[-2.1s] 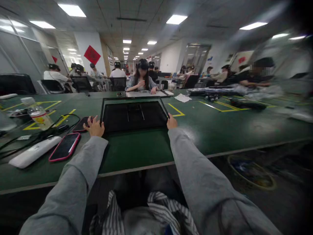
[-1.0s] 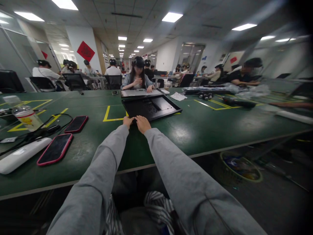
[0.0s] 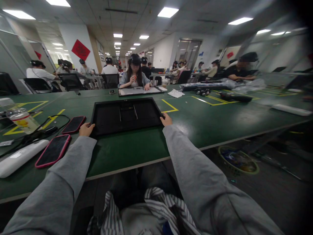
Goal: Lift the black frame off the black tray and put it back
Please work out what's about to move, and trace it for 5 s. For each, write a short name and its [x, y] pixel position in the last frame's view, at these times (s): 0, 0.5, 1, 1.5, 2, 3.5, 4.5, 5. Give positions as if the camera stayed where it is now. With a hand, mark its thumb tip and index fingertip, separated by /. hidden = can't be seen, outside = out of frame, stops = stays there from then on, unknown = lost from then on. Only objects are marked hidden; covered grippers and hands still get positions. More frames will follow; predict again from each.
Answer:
black rectangular frame: [128, 116] [128, 114] [127, 106] [126, 106] [128, 113] [130, 120] [129, 113] [126, 95]
left hand: [94, 125]/[91, 124] [97, 122]/[93, 121] [92, 117]/[90, 115] [92, 118]/[90, 114] [96, 120]/[94, 120] [94, 132]/[89, 130] [97, 122]/[95, 120] [92, 114]/[86, 110]
right hand: [161, 118]/[162, 113] [161, 116]/[160, 110] [164, 113]/[165, 105] [164, 113]/[164, 105] [161, 115]/[160, 110] [167, 122]/[165, 116] [162, 116]/[161, 110] [166, 105]/[169, 98]

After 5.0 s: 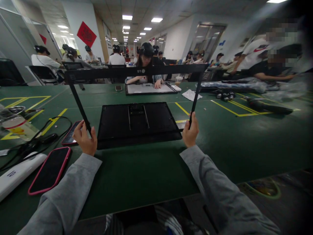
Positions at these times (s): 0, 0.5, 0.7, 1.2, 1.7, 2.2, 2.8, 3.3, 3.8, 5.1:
black rectangular frame: [137, 106] [137, 119] [138, 122] [138, 123] [139, 123] [138, 123] [138, 123] [137, 112] [137, 114] [149, 118]
black tray: [137, 121] [137, 121] [138, 122] [138, 123] [139, 123] [138, 123] [138, 123] [138, 123] [138, 123] [149, 118]
left hand: [94, 129]/[87, 122] [99, 129]/[98, 125] [100, 130]/[99, 127] [100, 133]/[97, 130] [101, 133]/[98, 130] [101, 134]/[98, 129] [102, 134]/[98, 129] [96, 130]/[90, 121] [98, 130]/[93, 122] [117, 129]/[115, 127]
right hand: [188, 122]/[192, 112] [178, 125]/[177, 119] [177, 126]/[176, 120] [177, 128]/[176, 121] [176, 128]/[176, 121] [176, 129]/[176, 122] [176, 129]/[176, 121] [184, 124]/[188, 114] [183, 125]/[185, 115] [177, 127]/[177, 121]

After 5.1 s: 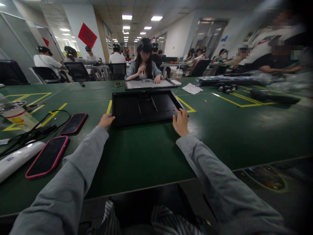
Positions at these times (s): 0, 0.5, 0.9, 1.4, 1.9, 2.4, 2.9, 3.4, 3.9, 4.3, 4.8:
black rectangular frame: [146, 107] [155, 105] [140, 112] [133, 115] [129, 92] [135, 108] [134, 115] [134, 114] [135, 120] [135, 122] [133, 113]
black tray: [146, 107] [155, 105] [140, 112] [133, 115] [133, 115] [133, 115] [134, 116] [134, 115] [135, 120] [134, 122] [133, 113]
left hand: [114, 119]/[113, 118] [130, 115]/[128, 112] [106, 122]/[104, 119] [97, 123]/[93, 120] [80, 117]/[72, 108] [93, 120]/[91, 114] [96, 124]/[94, 123] [95, 122]/[95, 122] [92, 129]/[92, 127] [92, 132]/[91, 129] [97, 124]/[94, 121]
right hand: [175, 116]/[175, 110] [180, 117]/[177, 114] [180, 118]/[181, 112] [173, 118]/[173, 113] [182, 112]/[189, 101] [178, 116]/[180, 107] [173, 118]/[173, 111] [172, 118]/[173, 112] [179, 123]/[177, 116] [179, 124]/[178, 117] [172, 118]/[173, 111]

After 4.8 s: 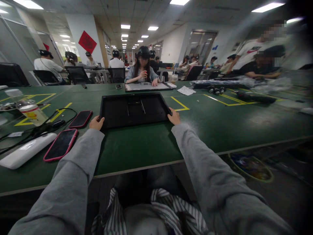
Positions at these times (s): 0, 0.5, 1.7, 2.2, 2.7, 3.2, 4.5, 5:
black rectangular frame: [135, 110] [134, 101] [135, 110] [135, 110] [146, 107] [156, 104] [136, 111] [135, 93]
black tray: [135, 110] [136, 109] [135, 110] [135, 110] [146, 107] [156, 104] [136, 111] [135, 112]
left hand: [103, 118]/[100, 116] [99, 114]/[94, 108] [103, 119]/[100, 116] [100, 119]/[98, 117] [119, 117]/[119, 117] [135, 115]/[133, 114] [101, 120]/[98, 119] [95, 113]/[90, 109]
right hand: [169, 114]/[170, 108] [173, 112]/[174, 103] [171, 115]/[169, 108] [175, 110]/[171, 109] [179, 109]/[176, 108] [174, 110]/[170, 110] [172, 114]/[172, 108] [181, 107]/[185, 98]

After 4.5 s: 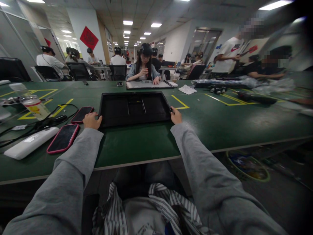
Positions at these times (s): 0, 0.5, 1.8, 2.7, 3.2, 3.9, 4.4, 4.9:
black rectangular frame: [136, 108] [135, 90] [136, 109] [136, 109] [135, 101] [137, 110] [137, 111] [139, 87]
black tray: [136, 108] [136, 109] [136, 109] [136, 109] [135, 101] [137, 110] stops
left hand: [102, 116]/[99, 115] [96, 109]/[92, 105] [104, 117]/[99, 116] [125, 126]/[125, 122] [126, 114]/[125, 111] [121, 116]/[119, 119] [102, 117]/[99, 115] [96, 106]/[89, 99]
right hand: [172, 112]/[172, 106] [181, 105]/[185, 96] [172, 114]/[170, 107] [149, 123]/[148, 119] [144, 112]/[146, 109] [154, 114]/[154, 117] [173, 115]/[173, 109] [186, 106]/[191, 95]

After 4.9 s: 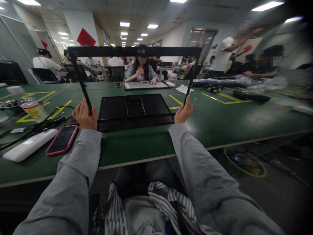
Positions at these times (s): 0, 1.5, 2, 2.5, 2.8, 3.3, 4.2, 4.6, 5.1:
black rectangular frame: [136, 88] [137, 111] [151, 102] [150, 103] [135, 107] [132, 108] [132, 90] [132, 100] [132, 105]
black tray: [134, 110] [137, 111] [151, 102] [150, 103] [135, 107] [132, 108] stops
left hand: [94, 108]/[87, 100] [106, 119]/[104, 119] unknown
right hand: [183, 105]/[187, 95] [172, 109]/[173, 104] [139, 118]/[137, 115] [149, 113]/[147, 110] [170, 112]/[172, 107] [168, 113]/[168, 109] [175, 106]/[178, 97] [170, 110]/[172, 103] [169, 112]/[168, 106]

